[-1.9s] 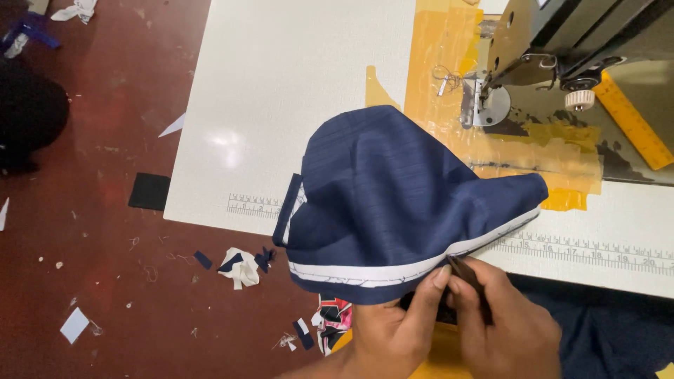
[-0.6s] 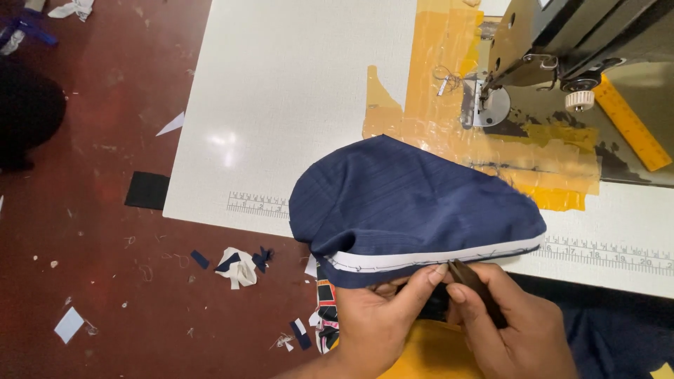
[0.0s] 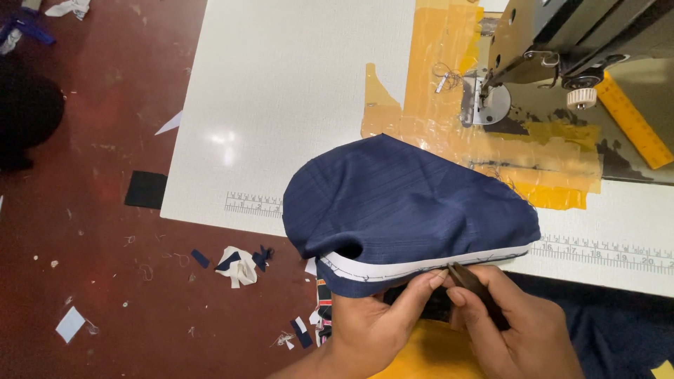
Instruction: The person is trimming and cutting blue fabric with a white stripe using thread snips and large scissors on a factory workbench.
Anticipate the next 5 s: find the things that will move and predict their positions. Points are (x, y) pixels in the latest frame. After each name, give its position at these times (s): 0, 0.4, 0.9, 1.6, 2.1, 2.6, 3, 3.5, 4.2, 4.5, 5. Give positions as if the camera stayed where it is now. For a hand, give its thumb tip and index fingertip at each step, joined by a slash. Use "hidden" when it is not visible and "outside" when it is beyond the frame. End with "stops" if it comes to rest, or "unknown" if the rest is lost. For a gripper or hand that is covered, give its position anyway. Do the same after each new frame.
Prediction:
navy blue fabric with white stripe: (405, 211) (400, 212) (401, 208) (401, 211) (399, 210) (399, 210) (385, 219) (389, 208) stops
dark thread snips: (475, 291) (474, 289) (484, 281) (476, 289) (475, 289) (474, 289) (475, 285) (492, 286) (484, 289) stops
left hand: (440, 273)/(443, 269) (440, 274)/(442, 270) (421, 262)/(424, 245) (441, 268)/(440, 268) (441, 268)/(438, 269) (441, 267)/(435, 272) (437, 275)/(436, 270) (423, 262)/(437, 247) (444, 271)/(446, 255) stops
right hand: (458, 294)/(447, 294) (457, 294)/(446, 293) (466, 285)/(457, 285) (459, 292)/(448, 296) (457, 292)/(444, 297) (456, 292)/(445, 302) (462, 281)/(452, 268) (473, 288)/(466, 286) (465, 292)/(458, 296) (465, 291)/(461, 301) (464, 287)/(457, 293)

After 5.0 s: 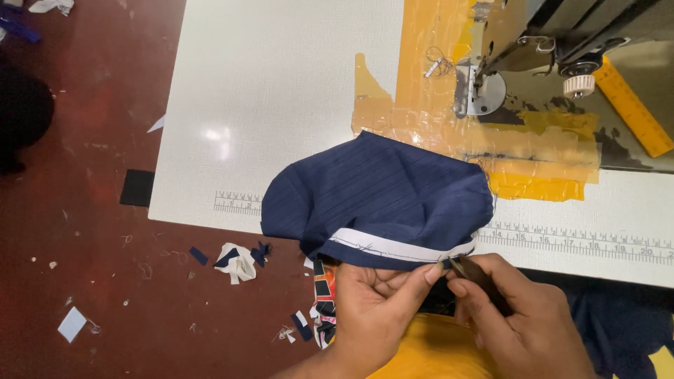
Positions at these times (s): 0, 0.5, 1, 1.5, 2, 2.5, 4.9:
navy blue fabric with white stripe: (379, 202) (375, 202) (380, 206) (380, 209) (381, 209) (380, 211) (150, 127)
dark thread snips: (479, 281) (508, 280) (474, 292) (477, 291) (478, 293) (484, 280) hidden
left hand: (437, 269)/(439, 253) (438, 267)/(441, 254) (437, 278)/(442, 283) (438, 277)/(445, 285) (439, 276)/(417, 314) (446, 284)/(449, 272) outside
right hand: (459, 283)/(453, 289) (488, 268)/(486, 261) (455, 296)/(450, 290) (459, 298)/(449, 286) (461, 300)/(451, 282) (469, 272)/(470, 260) (423, 169)/(389, 155)

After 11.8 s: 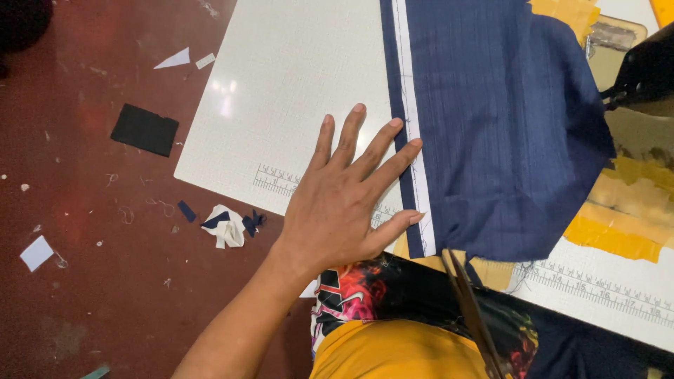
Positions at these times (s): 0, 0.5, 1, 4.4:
navy blue fabric with white stripe: (490, 121) (489, 121) (483, 125) (472, 116)
large tailor's scissors: hidden hidden (458, 300) (457, 251)
left hand: (422, 217)/(422, 140) (416, 212)/(434, 159) (415, 212)/(409, 135) (413, 178)/(396, 88)

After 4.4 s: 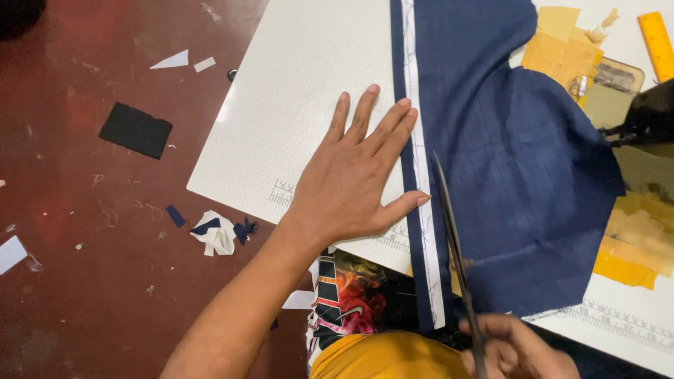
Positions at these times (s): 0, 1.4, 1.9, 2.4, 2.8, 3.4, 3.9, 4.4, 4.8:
navy blue fabric with white stripe: (490, 142) (490, 146) (473, 144) (473, 139) (469, 137) (469, 137) (476, 132) (486, 155) (476, 153)
large tailor's scissors: (461, 268) hidden (469, 272) (464, 259) (460, 249) (447, 211) (441, 190) (474, 265) (462, 237)
left hand: (429, 198)/(416, 110) (429, 208)/(410, 116) (421, 214)/(391, 122) (421, 216)/(391, 123) (420, 218)/(390, 125) (419, 218)/(388, 125) (421, 226)/(393, 129) (407, 177)/(379, 90) (405, 178)/(372, 93)

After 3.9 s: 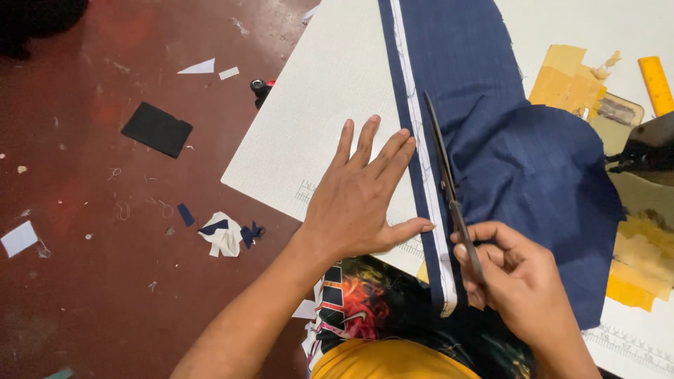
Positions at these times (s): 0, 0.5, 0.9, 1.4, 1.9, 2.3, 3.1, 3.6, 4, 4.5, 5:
navy blue fabric with white stripe: (490, 147) (497, 168) (489, 167) (487, 164) (486, 155) (488, 159) (496, 180) (486, 172) (479, 166) (481, 154) (476, 132)
large tailor's scissors: (453, 200) (479, 276) (470, 247) (460, 213) (452, 185) (446, 172) (457, 213) (454, 198) (440, 173) (431, 152) (418, 134)
left hand: (434, 230)/(414, 140) (424, 184)/(404, 105) (422, 185)/(397, 107) (421, 186)/(396, 107) (421, 187)/(395, 108) (422, 188)/(394, 108) (399, 140)/(365, 65) (398, 142)/(361, 67) (398, 142)/(359, 67) (398, 142)/(358, 65) (398, 142)/(354, 64)
right hand: (463, 251)/(455, 247) (503, 335)/(488, 319) (482, 313)/(479, 298) (476, 273)/(467, 265) (469, 239)/(459, 237) (461, 217)/(456, 219) (482, 260)/(468, 258) (477, 249)/(466, 243) (461, 217)/(453, 216) (454, 195)/(446, 196) (438, 172)/(435, 176)

